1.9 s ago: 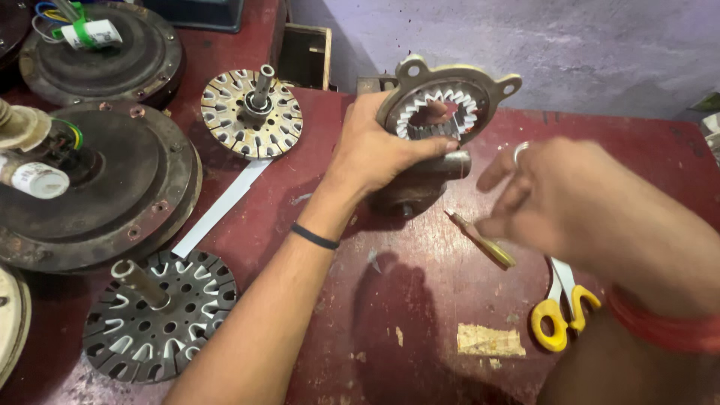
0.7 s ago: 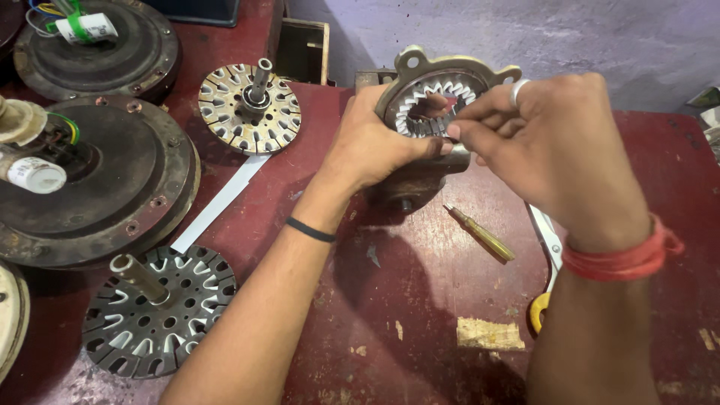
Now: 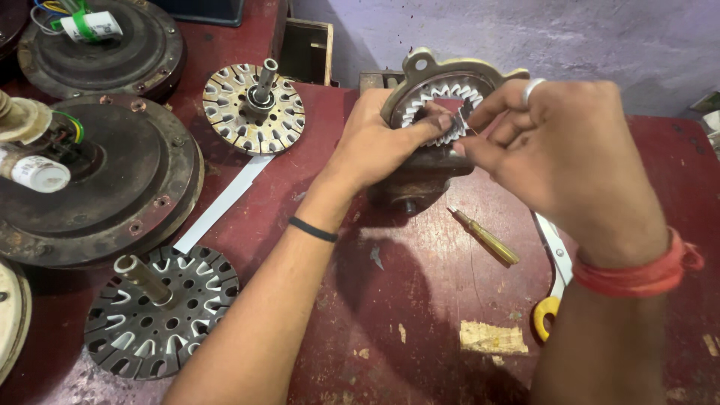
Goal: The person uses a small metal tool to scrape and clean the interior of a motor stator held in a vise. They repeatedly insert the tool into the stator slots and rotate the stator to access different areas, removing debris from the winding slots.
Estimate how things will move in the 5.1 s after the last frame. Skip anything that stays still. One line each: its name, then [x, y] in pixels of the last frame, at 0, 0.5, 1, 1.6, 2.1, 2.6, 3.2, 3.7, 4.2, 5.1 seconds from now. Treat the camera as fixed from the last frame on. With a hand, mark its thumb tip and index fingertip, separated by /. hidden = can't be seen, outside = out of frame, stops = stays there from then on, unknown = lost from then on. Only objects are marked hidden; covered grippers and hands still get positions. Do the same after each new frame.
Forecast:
left hand: [445, 125]/[447, 116] [432, 118]/[441, 114] [442, 114]/[441, 111] [437, 121]/[448, 101] [436, 133]/[440, 116] [449, 139]/[445, 114] [442, 153]/[444, 118] [444, 142]/[439, 120] [443, 148]/[440, 118] [442, 154]/[439, 122]
right hand: [466, 140]/[477, 122] [437, 151]/[444, 133] [454, 160]/[454, 137] [454, 147]/[454, 134] [471, 170]/[483, 159] [451, 133]/[465, 152] [470, 153]/[472, 152] [478, 151]/[473, 139] [472, 153]/[469, 145] [461, 135]/[474, 150]

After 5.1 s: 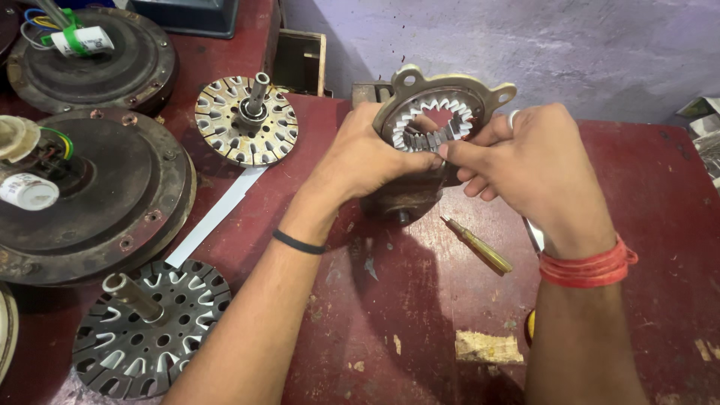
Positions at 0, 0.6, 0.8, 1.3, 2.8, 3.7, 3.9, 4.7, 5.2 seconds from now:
left hand: [433, 164]/[429, 133] [417, 168]/[434, 132] [403, 152]/[434, 129] [432, 155]/[433, 131] [436, 161]/[428, 133] [435, 162]/[429, 136] [437, 161]/[430, 136] [426, 158]/[436, 133] [441, 154]/[438, 136]
right hand: [451, 146]/[464, 161] [451, 148]/[457, 165] [455, 150]/[458, 166] [458, 152]/[462, 166] [449, 161]/[448, 124] [452, 157]/[444, 125] [447, 156]/[437, 131] [447, 160]/[460, 172] [507, 207]/[527, 207]

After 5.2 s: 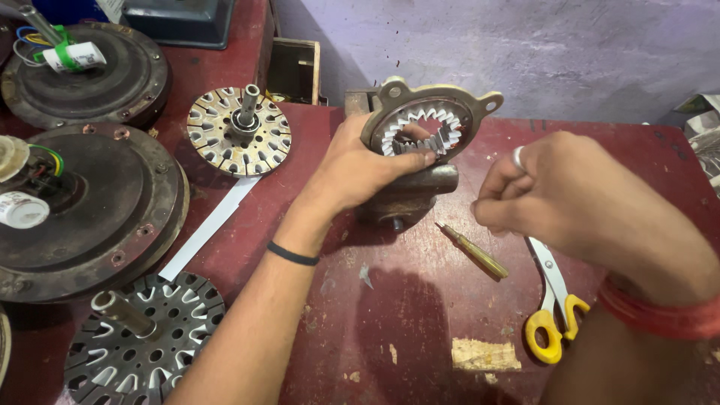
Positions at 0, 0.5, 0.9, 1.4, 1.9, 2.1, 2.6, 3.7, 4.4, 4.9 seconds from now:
left hand: [429, 160]/[425, 142] [430, 164]/[421, 139] [431, 162]/[420, 134] [429, 165]/[425, 135] [380, 145]/[413, 128] [377, 139]/[415, 130] [426, 162]/[425, 140] [428, 166]/[423, 136] [426, 166]/[420, 140] [423, 165]/[420, 143]
right hand: [495, 211]/[515, 210] [521, 244]/[534, 247] [541, 375]/[511, 342] [437, 189]/[483, 217] [444, 159]/[451, 171] [445, 158]/[452, 170] [446, 163]/[455, 176] [479, 216]/[485, 235] [495, 380]/[512, 389] [469, 249]/[501, 264]

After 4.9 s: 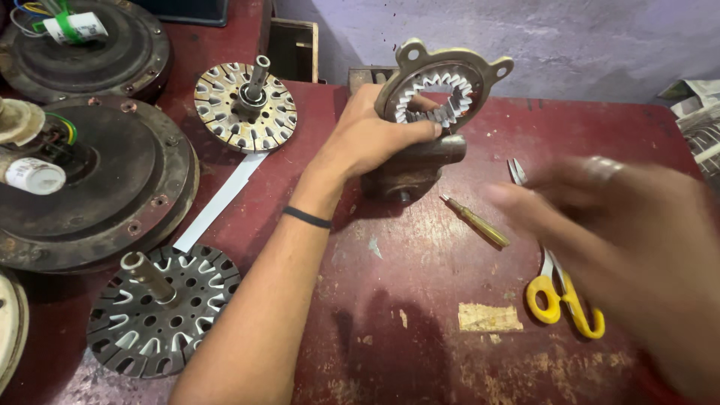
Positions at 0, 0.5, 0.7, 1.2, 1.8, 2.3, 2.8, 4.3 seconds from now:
left hand: [437, 133]/[433, 113] [450, 124]/[431, 107] [448, 129]/[431, 107] [437, 125]/[434, 113] [433, 122]/[433, 106] [440, 134]/[433, 111] [430, 120]/[435, 107] [437, 131]/[434, 108]
right hand: [487, 207]/[514, 223] [473, 184]/[476, 190] [471, 202]/[475, 197] [451, 113]/[449, 98] [444, 115]/[441, 96] [440, 109]/[437, 86] [446, 134]/[447, 112] [486, 137]/[493, 116]

